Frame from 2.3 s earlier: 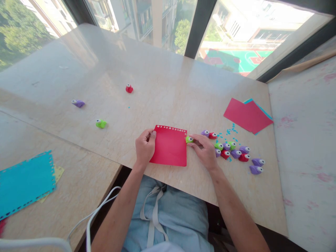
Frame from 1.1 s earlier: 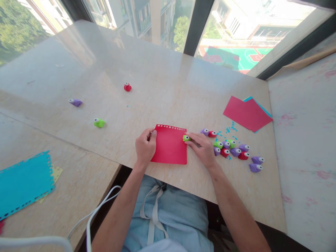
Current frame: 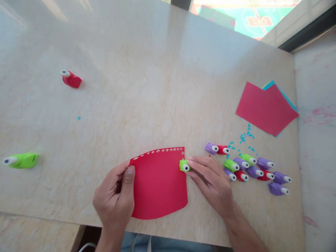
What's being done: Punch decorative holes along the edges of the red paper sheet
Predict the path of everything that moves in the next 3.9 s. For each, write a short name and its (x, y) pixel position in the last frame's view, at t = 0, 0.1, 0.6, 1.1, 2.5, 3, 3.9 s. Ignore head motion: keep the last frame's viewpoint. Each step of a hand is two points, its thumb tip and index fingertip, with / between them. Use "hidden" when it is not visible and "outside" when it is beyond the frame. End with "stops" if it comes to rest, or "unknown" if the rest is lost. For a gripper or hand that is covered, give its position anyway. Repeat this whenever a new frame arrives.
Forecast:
left hand: (131, 170)/(129, 164) (130, 170)/(129, 164) (131, 168)/(131, 163) (132, 168)/(132, 162) (133, 169)/(138, 160) stops
right hand: (191, 171)/(187, 163) (191, 171)/(187, 162) (191, 170)/(186, 162) (189, 170)/(186, 161) (184, 167)/(195, 170) (184, 166)/(196, 171) (190, 173)/(188, 159)

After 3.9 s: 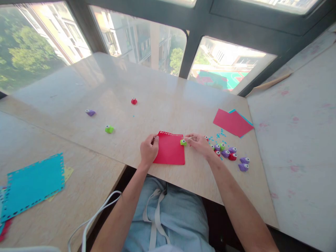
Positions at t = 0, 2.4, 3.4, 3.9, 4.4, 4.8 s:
green craft punch: (183, 142) (194, 143) stops
green craft punch: (109, 130) (109, 130) (113, 134) (113, 138) (139, 135) (185, 142)
left hand: (157, 137)/(159, 136) (157, 137)/(161, 136) (159, 137)/(164, 138) (160, 139)/(163, 137) (160, 141)/(160, 143) (159, 137)/(161, 137)
right hand: (185, 138)/(185, 139) (119, 137)/(118, 133) (111, 136)/(107, 133) (114, 138)/(110, 137) (136, 139)/(137, 131) (182, 145)/(184, 139)

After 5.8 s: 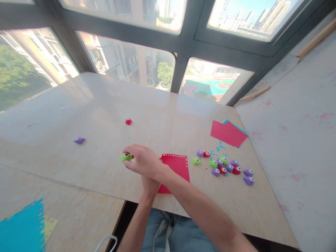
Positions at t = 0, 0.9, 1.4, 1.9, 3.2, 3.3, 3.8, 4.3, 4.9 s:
green craft punch: (127, 157) (117, 148) stops
red craft punch: (129, 122) (127, 124) (131, 130) (182, 153) (193, 170) (194, 171) (192, 171) (193, 169) (193, 167)
right hand: (128, 161)/(124, 156) (124, 127)/(125, 122) (133, 131)/(128, 127) (180, 157)/(181, 148) (196, 174)/(191, 168) (195, 174)/(190, 168) (191, 174)/(191, 168) (193, 172)/(192, 165) (194, 170)/(191, 163)

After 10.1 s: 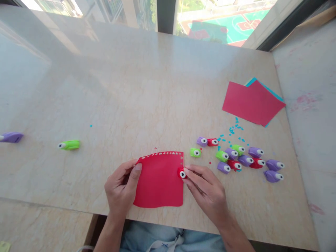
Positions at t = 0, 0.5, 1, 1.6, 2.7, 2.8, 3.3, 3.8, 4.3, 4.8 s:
red craft punch: (182, 173) (182, 175) (181, 174) (182, 175) (184, 175) (183, 174) (183, 175) (183, 176) (183, 179) (187, 179)
right hand: (189, 180)/(182, 171) (188, 180)/(183, 171) (188, 179)/(183, 172) (187, 180)/(183, 173) (183, 175)/(191, 176) (182, 174)/(191, 174) (181, 174)/(194, 177) (181, 175)/(194, 182) (182, 177)/(196, 181) (187, 183)/(181, 175)

